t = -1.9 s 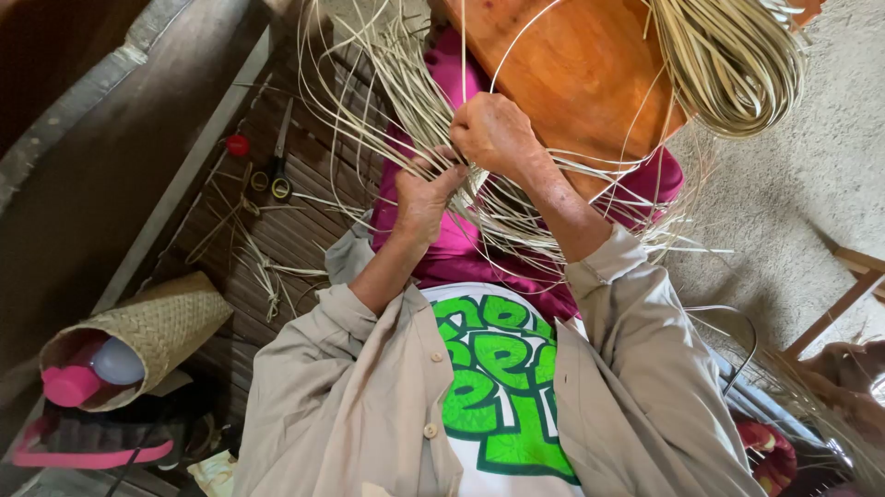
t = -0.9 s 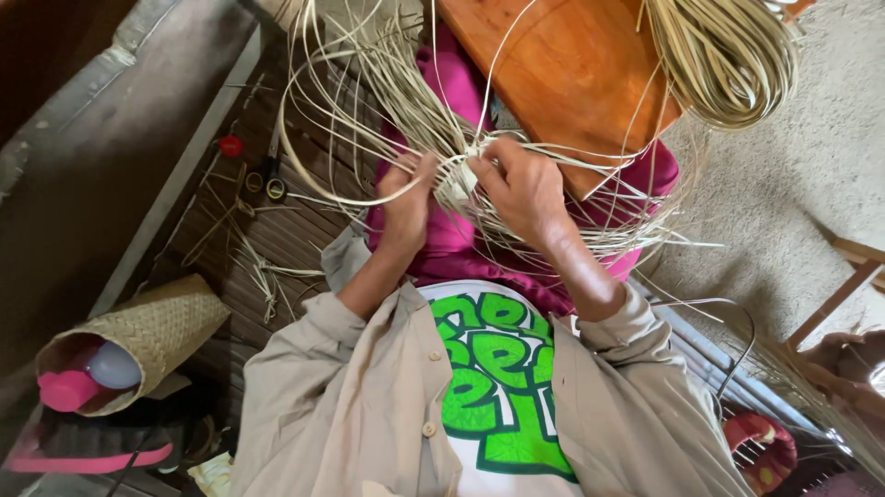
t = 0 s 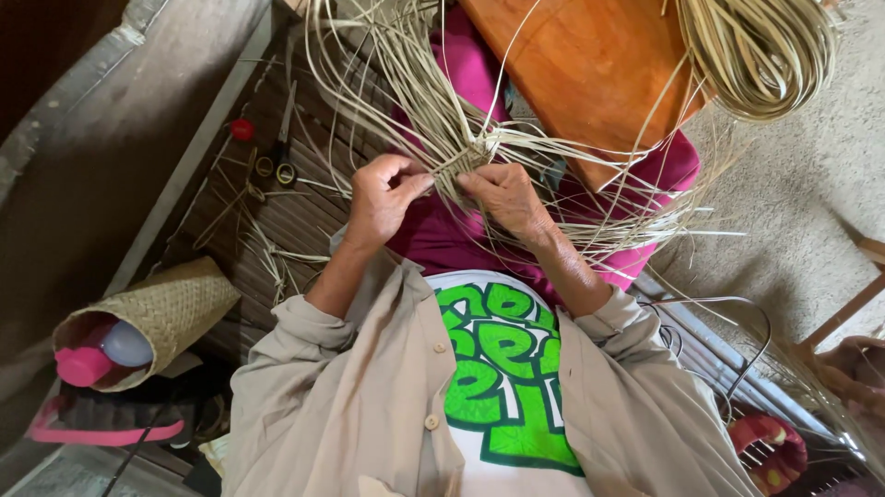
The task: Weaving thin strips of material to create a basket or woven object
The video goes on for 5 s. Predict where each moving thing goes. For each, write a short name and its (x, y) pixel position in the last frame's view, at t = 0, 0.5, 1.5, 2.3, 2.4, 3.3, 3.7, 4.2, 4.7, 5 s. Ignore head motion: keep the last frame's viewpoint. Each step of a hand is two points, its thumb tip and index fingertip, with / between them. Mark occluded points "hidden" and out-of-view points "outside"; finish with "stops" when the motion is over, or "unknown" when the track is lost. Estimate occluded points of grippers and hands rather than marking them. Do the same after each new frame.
partly woven straw basket: (463, 163) (471, 162) (452, 162) (445, 167) (445, 170) (449, 175) stops
left hand: (434, 176)/(422, 171) (444, 176)/(439, 174) (432, 170)/(434, 169) (440, 163)/(446, 154) (439, 163)/(442, 157) (445, 170)/(445, 168) (445, 167)/(447, 161) (455, 165)/(452, 156) (461, 172)/(457, 153) (433, 175)/(442, 163)
right hand: (461, 178)/(470, 197) (449, 229)/(451, 187) (430, 155)/(426, 147) (441, 171)/(437, 168) (444, 183)/(432, 173) (436, 154)/(448, 147) (444, 178)/(445, 179) (423, 147)/(448, 149) (458, 149)/(459, 151) (436, 150)/(449, 148)

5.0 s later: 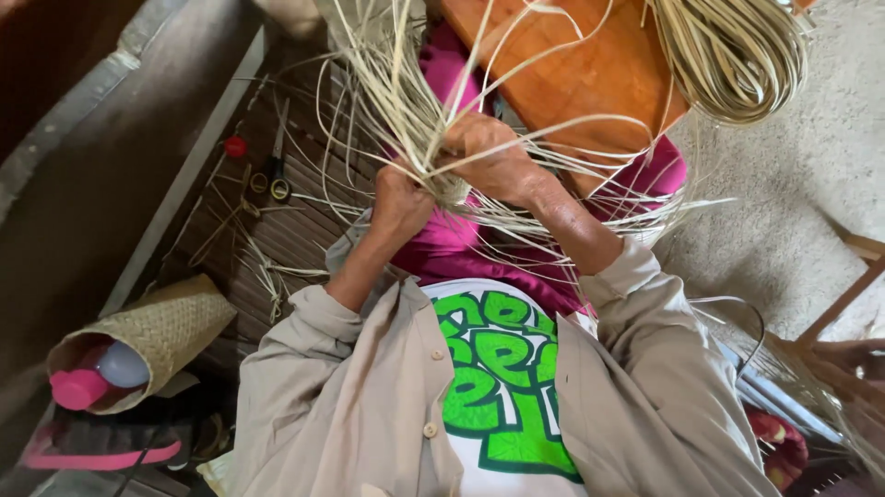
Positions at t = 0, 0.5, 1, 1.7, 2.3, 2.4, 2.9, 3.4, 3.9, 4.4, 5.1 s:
left hand: (429, 185)/(437, 173) (449, 171)/(451, 161) (451, 164)/(447, 158) (446, 170)/(444, 162) (434, 166)/(442, 167) (432, 161)/(438, 161) (450, 165)/(446, 155) (453, 167)/(450, 154) (453, 166)/(446, 154) (456, 170)/(448, 155) (460, 173)/(456, 155)
right hand: (432, 160)/(444, 158) (433, 139)/(439, 150) (451, 169)/(450, 171) (452, 177)/(451, 174) (458, 171)/(449, 175) (444, 152)/(446, 161) (440, 132)/(448, 146) (443, 143)/(454, 147) (445, 130)/(437, 138) (439, 139)/(435, 150) (422, 202)/(437, 180)

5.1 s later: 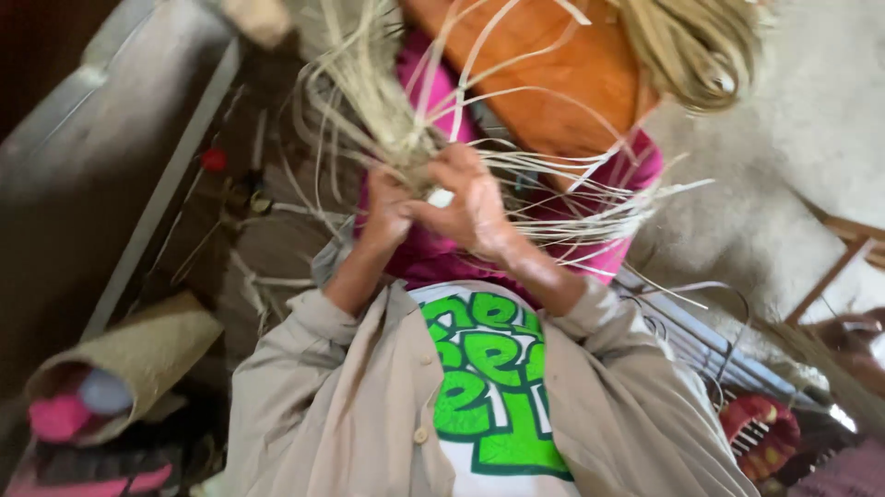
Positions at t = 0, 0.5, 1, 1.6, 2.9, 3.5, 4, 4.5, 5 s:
partly woven straw basket: (426, 179) (439, 169) (448, 170) (443, 178) (431, 172) (445, 160) stops
looped bundle of straw strips: (691, 50) (691, 50) (691, 50) (691, 50) (691, 50) (691, 50) (691, 50) (691, 50) (679, 37)
left hand: (436, 176)/(432, 158) (422, 159)/(419, 158) (438, 166)/(420, 146) (405, 148)/(410, 143) unknown
right hand: (399, 207)/(413, 184) (591, 188)/(590, 166) (451, 260)/(437, 237) (471, 226)/(480, 233) (449, 215)/(445, 212) (479, 231)/(491, 223) (634, 154)/(633, 151) (724, 77)/(800, 94) (695, 30)/(729, 1)

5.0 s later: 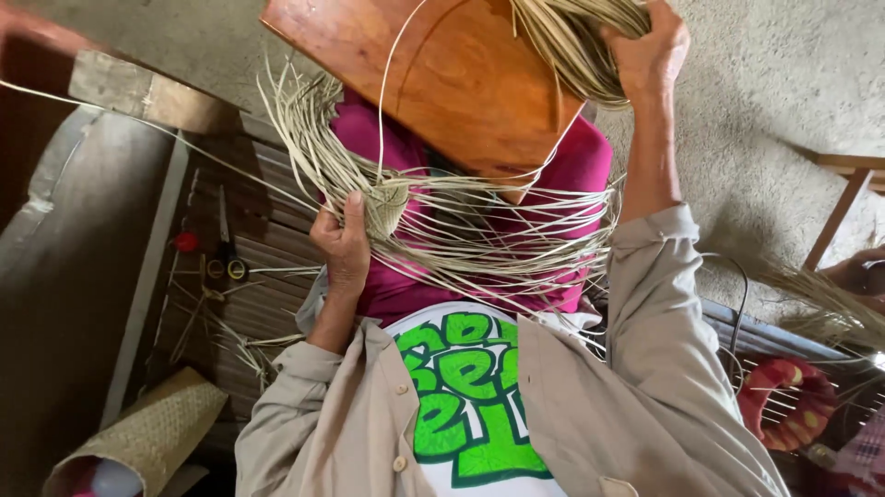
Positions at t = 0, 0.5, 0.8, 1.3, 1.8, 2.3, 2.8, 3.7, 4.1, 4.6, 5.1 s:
looped bundle of straw strips: (588, 41) (612, 40) (618, 49) stops
single straw strip: hidden hidden hidden hidden (623, 70) (747, 78) (489, 110) (385, 173) (457, 139) (293, 243) (410, 237)
left hand: (352, 197)/(350, 228) (352, 197)/(355, 214) (321, 210)/(335, 220) (292, 213)/(320, 220) (280, 214)/(310, 218) (262, 218)/(287, 220) (432, 221)/(430, 207) (248, 229)/(224, 232) (395, 259)/(386, 246) (280, 300)/(278, 283) (410, 239)/(405, 240)
right hand: (605, 30)/outside (634, 0)/outside (645, 93)/(645, 94) (648, 67)/(652, 65) (627, 88)/(627, 91) (773, 136)/(767, 122) (437, 223)/(427, 215) (616, 101)/(604, 111) (597, 136)/(573, 136) (725, 146)/(727, 147) (416, 236)/(410, 232)

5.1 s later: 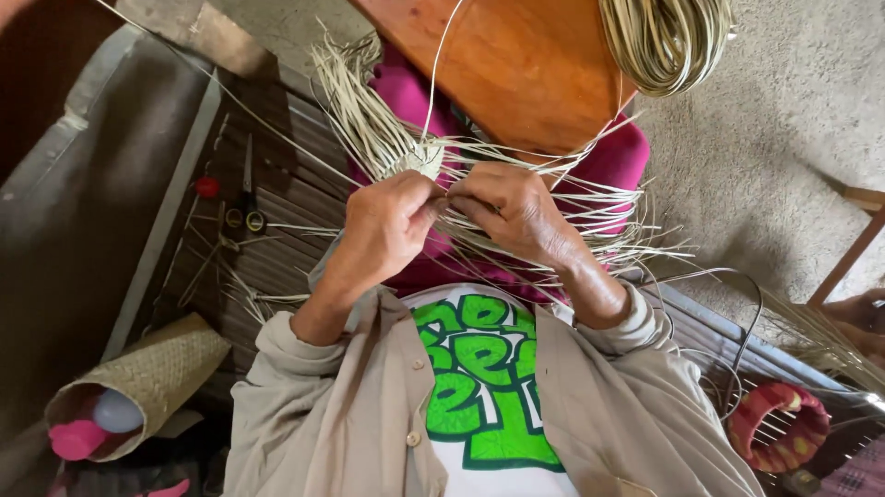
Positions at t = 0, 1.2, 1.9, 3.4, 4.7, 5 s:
single straw strip: (442, 202) (382, 100) (462, 137) (243, 177) (452, 112) (448, 109)
left hand: (442, 205)/(436, 205) (413, 186)/(398, 180) (412, 191)/(423, 193) (348, 130)/(335, 105) (378, 181)/(375, 179) (378, 177)/(372, 173)
right hand: (449, 201)/(444, 196) (418, 214)/(408, 202) (453, 214)/(441, 208) (478, 183)/(472, 176) (392, 239)/(381, 185) (389, 247)/(391, 189)

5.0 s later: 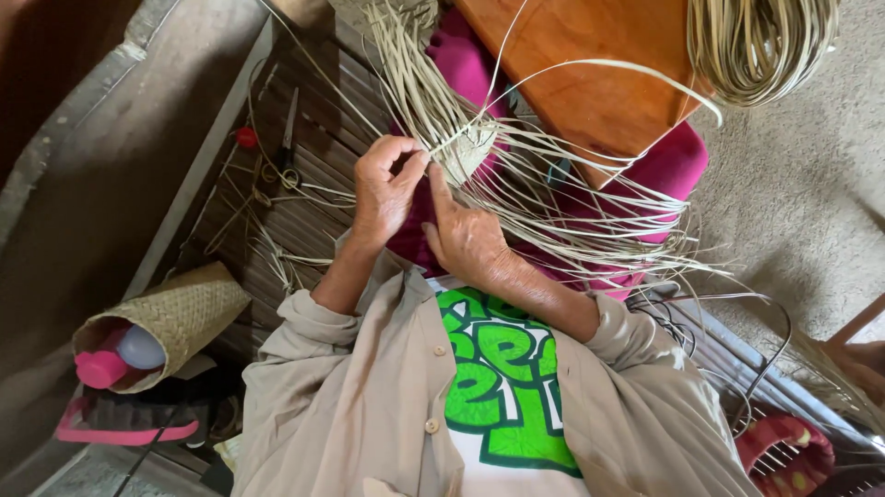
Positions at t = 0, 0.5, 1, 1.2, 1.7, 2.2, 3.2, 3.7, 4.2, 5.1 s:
partly woven straw basket: (463, 152) (453, 155) (447, 156) (447, 159) (450, 164) stops
single straw strip: (512, 90) (536, 67) (531, 80) (532, 78) (535, 87) (540, 69) (544, 72) (545, 61) (556, 81) (558, 96)
left hand: (428, 153)/(421, 148) (417, 155)/(417, 153) (417, 151)/(415, 152) (415, 149)/(415, 145) (425, 153)/(430, 149) (437, 158)/(436, 150) (434, 155)/(434, 156) (445, 158)/(446, 149) (448, 145)/(445, 145) (452, 148)/(448, 146)
right hand: (426, 226)/(437, 166) (461, 165)/(468, 118) (413, 140)/(415, 141) (418, 140)/(414, 146) (424, 152)/(422, 150) (428, 135)/(427, 139) (445, 142)/(433, 137) (433, 125)/(443, 136) (454, 115)/(456, 136) (445, 133)/(448, 146)

